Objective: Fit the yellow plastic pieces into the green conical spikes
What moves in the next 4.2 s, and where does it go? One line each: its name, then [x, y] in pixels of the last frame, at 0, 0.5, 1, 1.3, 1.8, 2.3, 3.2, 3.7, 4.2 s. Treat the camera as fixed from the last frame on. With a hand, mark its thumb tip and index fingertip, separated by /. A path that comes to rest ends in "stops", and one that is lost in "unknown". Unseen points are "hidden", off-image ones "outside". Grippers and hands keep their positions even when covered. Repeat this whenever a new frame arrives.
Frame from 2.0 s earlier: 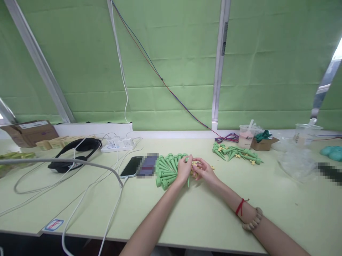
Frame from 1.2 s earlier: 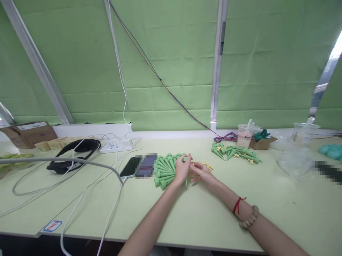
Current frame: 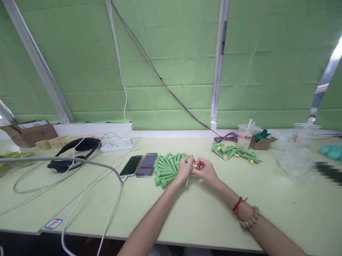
right hand: [193, 170]/[197, 169] [190, 160]/[192, 168] [193, 167]/[192, 171] [193, 168]/[193, 170] [193, 171]/[196, 173] [189, 163]/[190, 169] [191, 159]/[187, 167] [191, 167]/[192, 168] [190, 168]/[193, 171]

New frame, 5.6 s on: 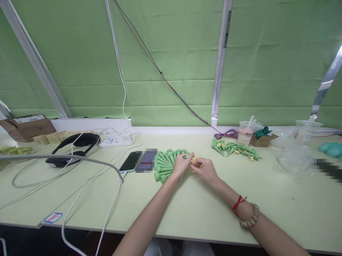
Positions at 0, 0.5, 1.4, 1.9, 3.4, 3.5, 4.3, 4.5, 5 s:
left hand: [194, 153]/[195, 158] [192, 149]/[194, 151] [194, 151]/[196, 157] [197, 151]/[197, 158] [193, 149]/[195, 156] [193, 149]/[195, 155] [197, 151]/[200, 157] [197, 152]/[200, 157] [195, 149]/[197, 154]
right hand: [190, 165]/[193, 169] [192, 158]/[192, 161] [188, 164]/[193, 165] [192, 162]/[191, 164] [190, 162]/[192, 166] [190, 159]/[191, 167] [190, 161]/[197, 164] [190, 163]/[197, 165] [190, 158]/[190, 164]

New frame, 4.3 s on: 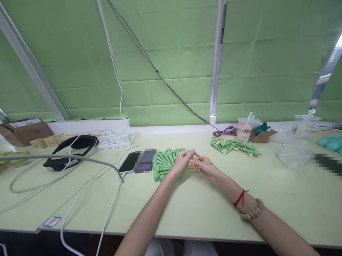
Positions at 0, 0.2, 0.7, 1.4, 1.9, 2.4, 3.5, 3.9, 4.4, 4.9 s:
right hand: [188, 160]/[196, 163] [189, 162]/[196, 163] [189, 157]/[188, 163] [189, 156]/[189, 163] [190, 158]/[189, 162] [192, 154]/[190, 162] [190, 161]/[191, 162] [191, 165]/[196, 167] [187, 164]/[188, 166] [191, 157]/[189, 163]

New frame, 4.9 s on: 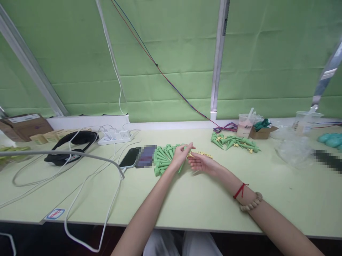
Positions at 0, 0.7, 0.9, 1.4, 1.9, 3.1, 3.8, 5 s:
left hand: [192, 143]/[195, 149] [191, 143]/[193, 150] [193, 144]/[193, 152] [195, 145]/[196, 152] [192, 144]/[194, 152] [190, 142]/[193, 149] [191, 142]/[194, 149] [186, 142]/[189, 149]
right hand: [191, 153]/[189, 158] [189, 153]/[189, 157] [187, 157]/[188, 159] [191, 159]/[192, 159] [184, 162]/[190, 157] [185, 159]/[186, 156] [188, 153]/[188, 158] [192, 151]/[191, 152]

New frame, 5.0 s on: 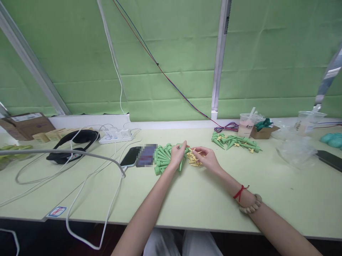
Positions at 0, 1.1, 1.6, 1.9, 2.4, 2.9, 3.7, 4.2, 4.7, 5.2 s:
green conical spike: [181, 161] [184, 146] hidden hidden hidden hidden hidden hidden hidden hidden
green conical spike: hidden [217, 145] [207, 142] [188, 145] [191, 145] [189, 149] [196, 161] [191, 168] [193, 171] [188, 163]
small yellow plastic piece: hidden hidden hidden hidden hidden hidden [198, 159] [195, 158] [196, 157] [194, 153]
left hand: [186, 141]/[189, 148] [183, 147]/[182, 143] [193, 147]/[192, 143] [187, 140]/[188, 142] [186, 139]/[190, 140] [191, 141]/[187, 146] [196, 148]/[194, 152] [193, 146]/[198, 154] [194, 146]/[201, 153] [194, 145]/[197, 150]
right hand: [192, 151]/[191, 151] [216, 149]/[215, 148] [213, 142]/[212, 142] [195, 148]/[195, 146] [194, 148]/[194, 150] [199, 146]/[198, 158] [196, 148]/[203, 161] [194, 154]/[196, 170] [197, 153]/[198, 169] [196, 151]/[201, 164]

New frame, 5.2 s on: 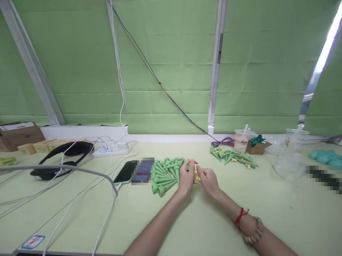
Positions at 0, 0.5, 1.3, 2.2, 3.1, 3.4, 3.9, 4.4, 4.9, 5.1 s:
green conical spike: [190, 179] [193, 186] hidden [192, 187] [187, 174] [185, 176] [186, 180] stops
right hand: [198, 166]/[202, 181] [200, 169]/[201, 185] [196, 168]/[199, 184] [200, 171]/[203, 183] [193, 172]/[195, 176] [192, 170]/[193, 171] [193, 171]/[192, 176] [191, 170]/[191, 170] [192, 170]/[189, 170] [192, 169]/[189, 166]

